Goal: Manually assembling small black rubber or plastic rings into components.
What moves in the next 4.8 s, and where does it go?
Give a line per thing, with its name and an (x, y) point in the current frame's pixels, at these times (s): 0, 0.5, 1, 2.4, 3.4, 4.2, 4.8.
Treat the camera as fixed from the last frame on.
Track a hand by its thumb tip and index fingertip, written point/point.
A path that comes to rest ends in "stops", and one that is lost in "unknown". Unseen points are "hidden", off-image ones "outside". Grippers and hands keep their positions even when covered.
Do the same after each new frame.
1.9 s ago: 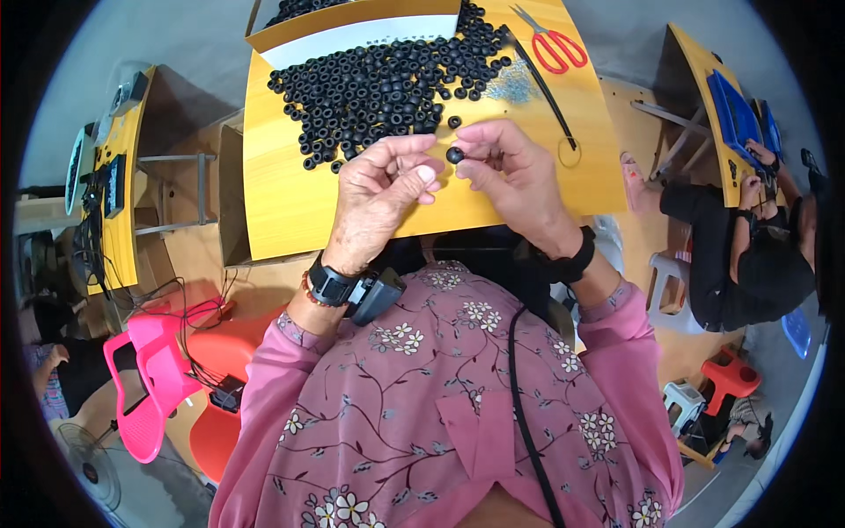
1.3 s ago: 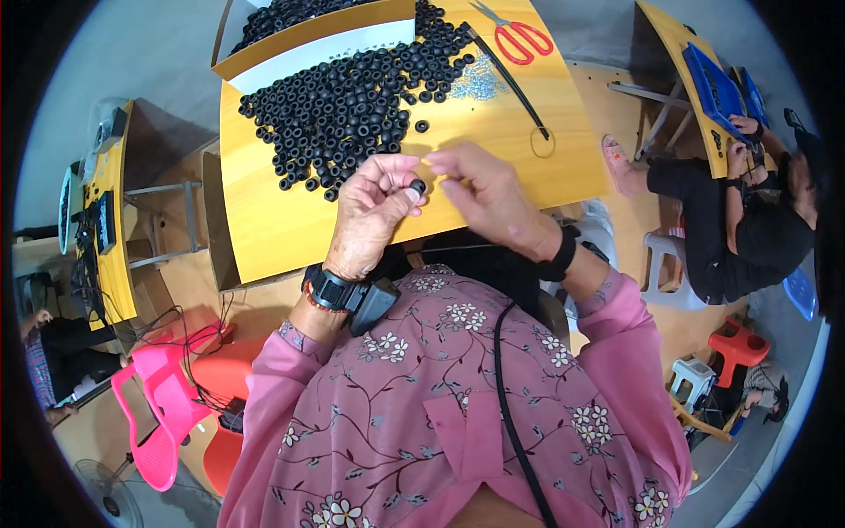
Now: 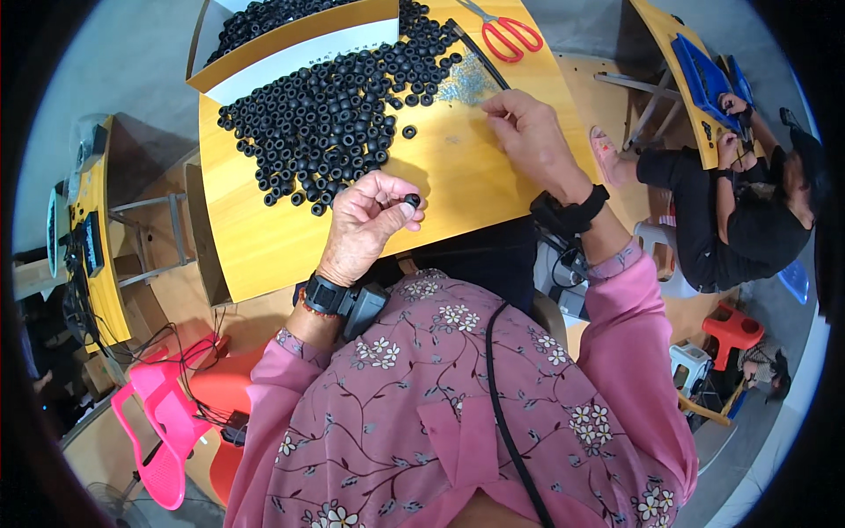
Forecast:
tiny silver metal part: hidden hidden (479, 122) (417, 192) hidden hidden hidden
right hand: (492, 121)/(487, 112) (463, 136)/(464, 131) (485, 124)/(481, 116) (426, 191)/(420, 186) (431, 196)/(407, 180) (400, 96)/(403, 89) (458, 148)/(458, 142)

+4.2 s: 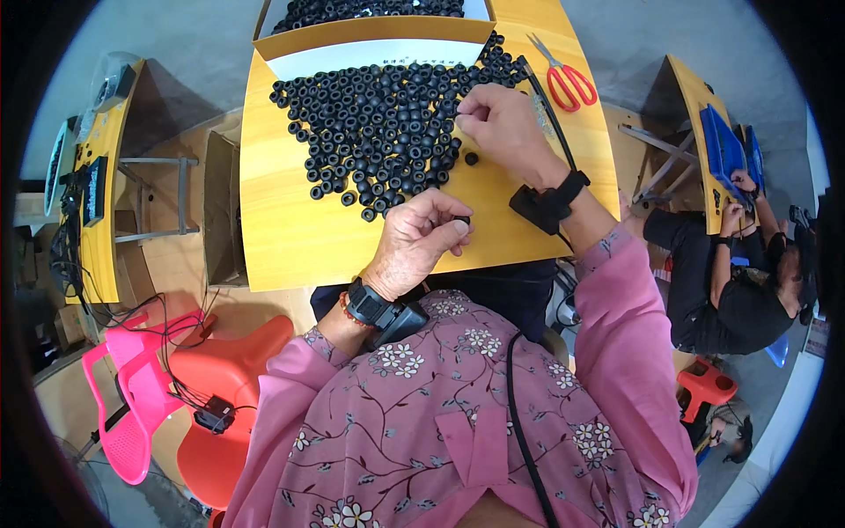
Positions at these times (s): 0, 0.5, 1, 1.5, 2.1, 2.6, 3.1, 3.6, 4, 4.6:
small black plastic cap: hidden (516, 184) (482, 201) (473, 204) (467, 210) (467, 214) (468, 211) hidden hidden hidden
right hand: (465, 120)/(467, 112) (518, 185)/(519, 179) (490, 205)/(477, 189) (484, 207)/(476, 199) (477, 212)/(472, 207) (479, 212)/(472, 210) (479, 210)/(473, 208) (482, 223)/(472, 213) (478, 228)/(466, 217) (460, 239)/(473, 222)

